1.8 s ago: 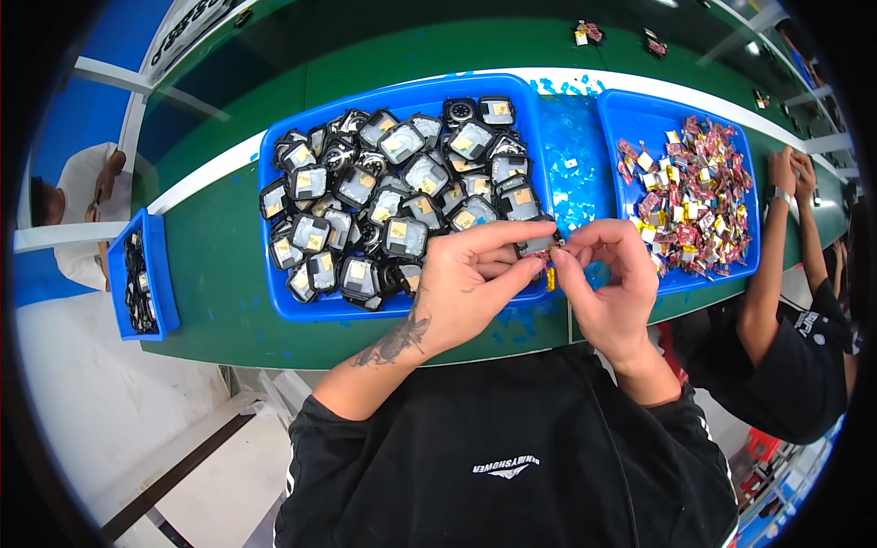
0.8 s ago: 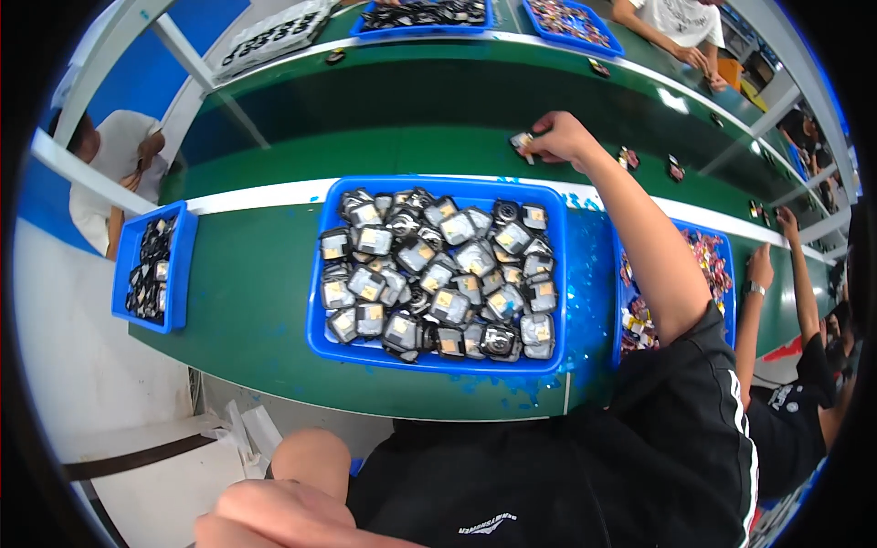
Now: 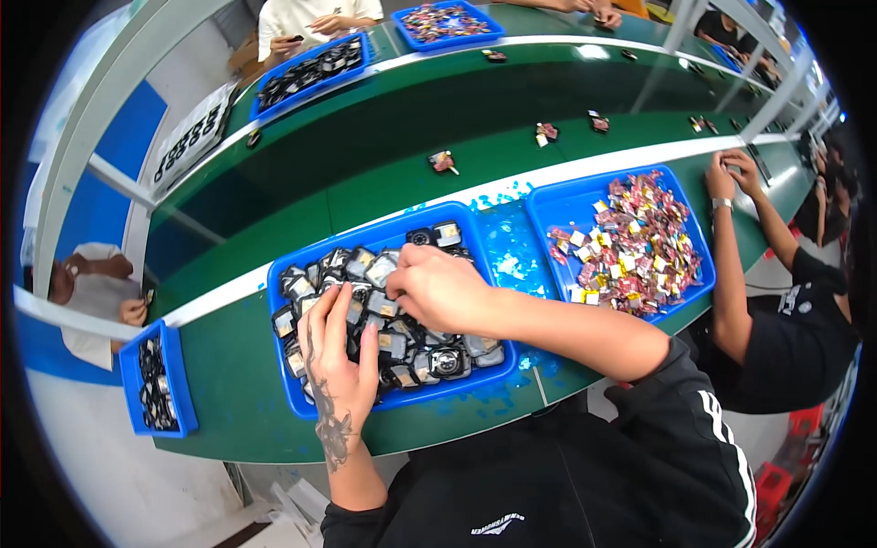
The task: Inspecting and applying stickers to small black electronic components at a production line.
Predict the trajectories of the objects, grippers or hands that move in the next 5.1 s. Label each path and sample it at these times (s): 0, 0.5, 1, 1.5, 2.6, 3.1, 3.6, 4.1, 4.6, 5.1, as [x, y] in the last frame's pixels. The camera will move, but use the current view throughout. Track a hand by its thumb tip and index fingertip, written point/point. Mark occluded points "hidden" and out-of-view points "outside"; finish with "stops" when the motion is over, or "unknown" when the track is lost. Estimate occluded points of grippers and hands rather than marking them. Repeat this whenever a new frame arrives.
black watch case: hidden hidden [392, 308] [450, 317] [472, 311] [476, 308] [475, 298] [473, 302] [474, 314] [464, 316]
red circuit board with battery: hidden hidden hidden [578, 261] [504, 332] [513, 321] [477, 323] [476, 333] [473, 344] [490, 334]
left hand: [366, 328]/[348, 291] [378, 319]/[375, 285] [377, 324]/[375, 310] [440, 327]/[440, 298] [508, 341]/[504, 327] [506, 336]/[513, 324] [481, 321]/[473, 272] [482, 332]/[477, 283] [475, 337]/[468, 286] [475, 341]/[487, 307]
right hand: [402, 301]/[400, 292] [410, 301]/[409, 296] [582, 262]/[581, 250] [574, 270]/[574, 258] [523, 319]/[526, 316] [525, 323]/[518, 312] [494, 313]/[493, 303] [490, 315]/[491, 310] [482, 331]/[516, 303] [503, 345]/[505, 312]

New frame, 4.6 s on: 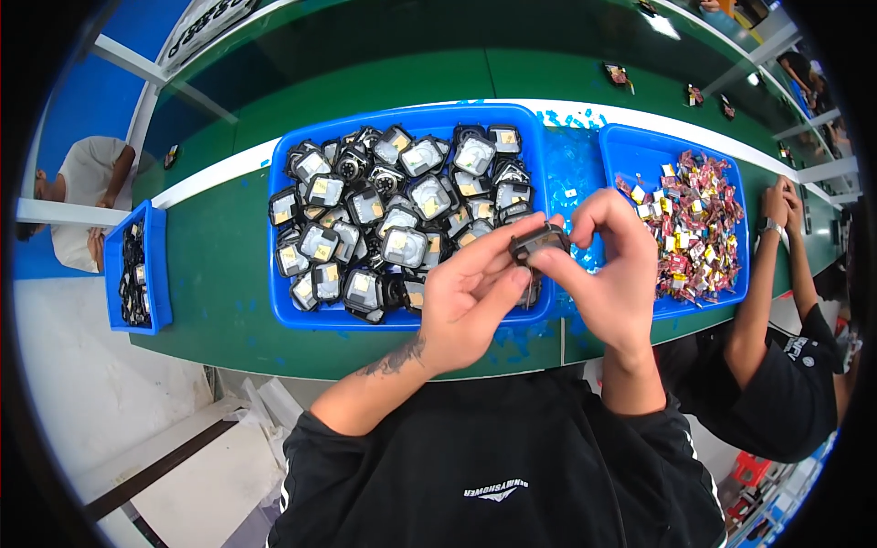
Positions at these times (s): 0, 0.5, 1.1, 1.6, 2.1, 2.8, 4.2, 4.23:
black watch case: [539, 244] [535, 244] [523, 277] [522, 290] [525, 285] [517, 276] [565, 43] [565, 43]
red circuit board with battery: [529, 281] [563, 277] [544, 315] [538, 306] [531, 291] [511, 282] [561, 41] [561, 41]
left hand: [523, 270]/[528, 206] [521, 275]/[552, 239] [515, 311]/[535, 288] [516, 321]/[519, 306] [516, 306]/[528, 263] [516, 298]/[528, 249] [474, 222]/[489, 198] [474, 220]/[491, 197]
right hand: [530, 264]/[580, 244] [557, 290]/[570, 252] [560, 304]/[558, 298] [550, 297]/[553, 298] [538, 295]/[554, 264] [529, 286]/[549, 245] [618, 203]/[619, 198] [648, 183]/[650, 175]

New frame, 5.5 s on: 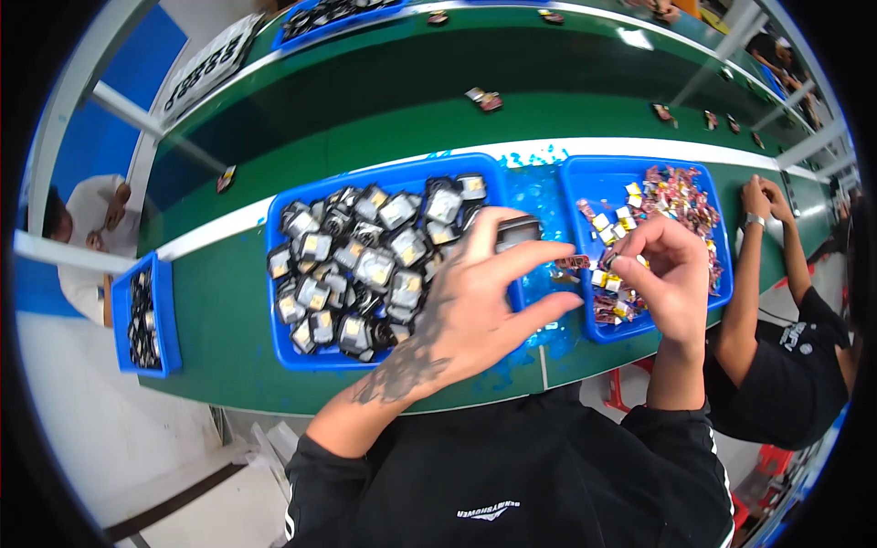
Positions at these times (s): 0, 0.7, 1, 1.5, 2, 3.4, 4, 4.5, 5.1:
black watch case: [517, 232] [481, 268] [492, 277] [460, 265] [448, 278] [456, 293] [463, 305] [473, 311] [447, 167]
red circuit board with battery: [578, 262] [520, 280] [527, 291] [462, 295] [449, 311] [477, 314] [481, 314] [476, 315] [445, 173]
left hand: [557, 302]/[561, 254] [526, 296]/[527, 291] [527, 301]/[535, 290] [485, 295]/[483, 233] [485, 299]/[479, 241] [485, 306]/[502, 284] [488, 325]/[491, 308] [490, 328]/[498, 291] [407, 292]/[396, 238]
right hand: [612, 264]/[625, 257] [566, 274]/[555, 248] [545, 296]/[535, 275] [507, 285]/[505, 273] [500, 289]/[499, 280] [525, 307]/[524, 292] [520, 311]/[520, 305] [507, 316]/[519, 283] [479, 172]/[481, 134]

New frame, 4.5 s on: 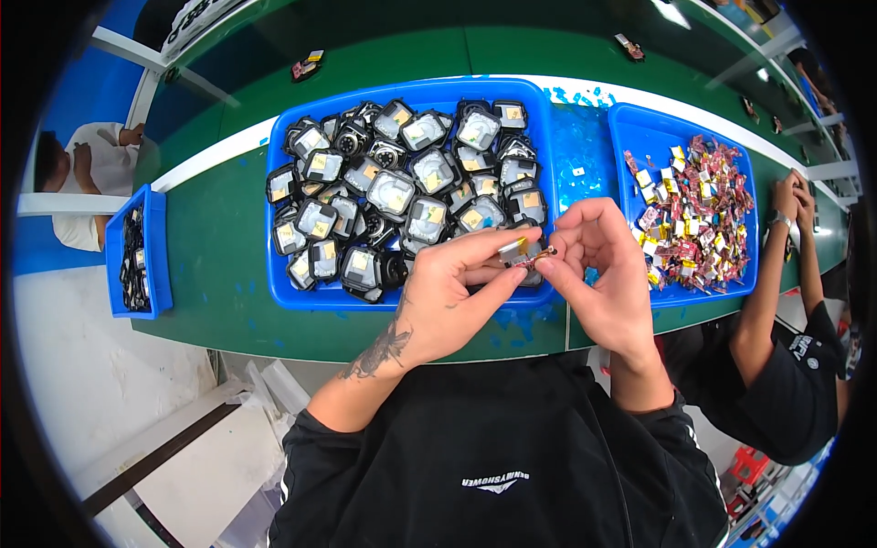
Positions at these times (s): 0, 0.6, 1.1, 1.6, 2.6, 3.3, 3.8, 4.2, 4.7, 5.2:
black watch case: [525, 251] [499, 74] [565, 12] stops
red circuit board with battery: [529, 256] [496, 81] [560, 9] stops
black watch case: hidden hidden [376, 210] [465, 223] [559, 220] [541, 218] [554, 229] [525, 208] [551, 215] [549, 219]
red circuit board with battery: hidden hidden hidden [627, 162] [596, 253] [575, 242] [580, 259] [596, 258] [548, 260] [543, 267]
left hand: [519, 274]/[533, 233] [427, 223]/[421, 156] [384, 210]/[376, 186] [465, 223]/[459, 204] [579, 265]/[580, 245] [565, 256]/[568, 253] [573, 275]/[581, 274] [528, 232]/[538, 178] [539, 247]/[545, 190] [535, 256]/[548, 201]
right hand: [539, 263]/[557, 227] [522, 98]/[526, 59] [545, 28]/[554, 20] [632, 175]/[634, 154] [600, 236]/[603, 232] [585, 251]/[601, 245] [582, 256]/[572, 231] [613, 271]/[619, 258] [563, 237]/[566, 227] [555, 241]/[577, 239]

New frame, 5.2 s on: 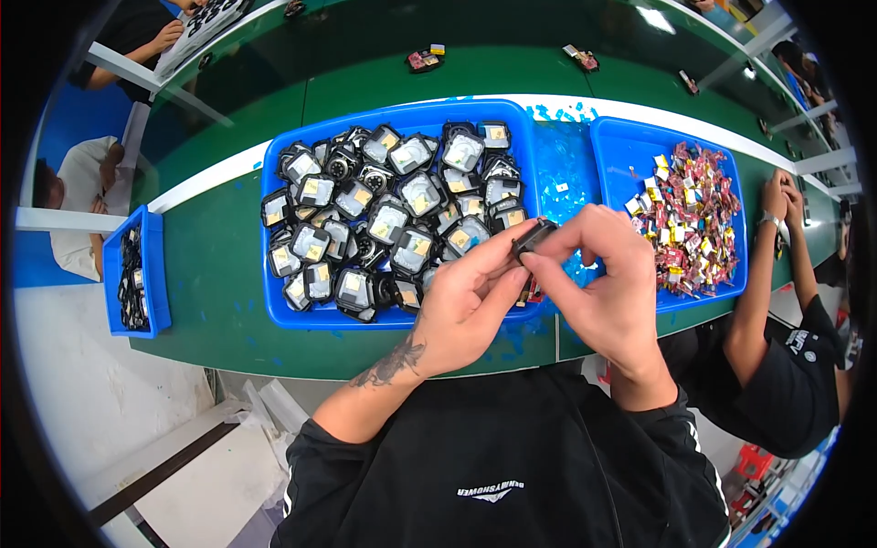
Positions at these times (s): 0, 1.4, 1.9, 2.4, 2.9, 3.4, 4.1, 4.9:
black watch case: [534, 238] [426, 246] [422, 244] [419, 237] [413, 230] [445, 217] [477, 287] [486, 271]
red circuit board with battery: [530, 285] [428, 286] [428, 284] [428, 278] [422, 273] [455, 258] [504, 316] [499, 285]
left hand: [523, 274]/[534, 221] [440, 274]/[435, 223] [431, 275]/[429, 225] [430, 264]/[426, 215] [428, 257]/[426, 208] [453, 251]/[434, 192] [489, 319]/[489, 304] [483, 295]/[496, 255]
right hand: [541, 260]/[562, 257] [494, 131]/[499, 129] [485, 140]/[487, 131] [488, 140]/[488, 135] [558, 126]/[561, 116] [492, 293]/[487, 262] [521, 319]/[516, 312] [514, 284]/[528, 257]

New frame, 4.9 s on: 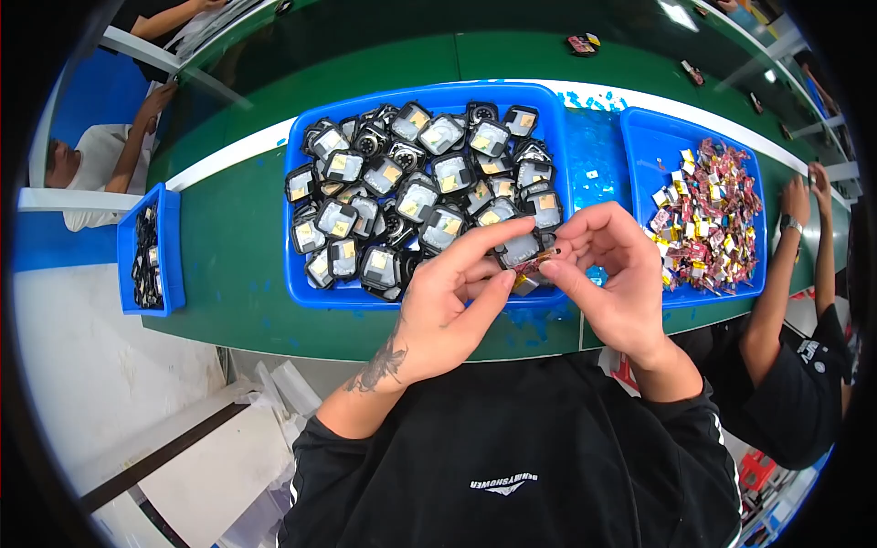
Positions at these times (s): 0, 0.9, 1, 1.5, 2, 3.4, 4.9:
black watch case: [522, 248] [487, 226] [457, 211] [460, 34] [486, 22] stops
red circuit board with battery: [537, 262] [483, 252] [454, 244] [461, 41] [491, 22] stops
black watch case: hidden hidden hidden hidden hidden [580, 223] [561, 211]
red circuit board with battery: hidden hidden hidden hidden hidden [613, 246] [587, 237]
left hand: [513, 276]/[527, 235] [493, 260]/[493, 199] [473, 255]/[456, 183] unknown
right hand: [545, 265]/[560, 239] [513, 239]/[525, 200] [501, 213]/[509, 170] [470, 37]/[483, 24] [450, 131]/[463, 115] [617, 244]/[626, 238] [600, 242]/[606, 224]

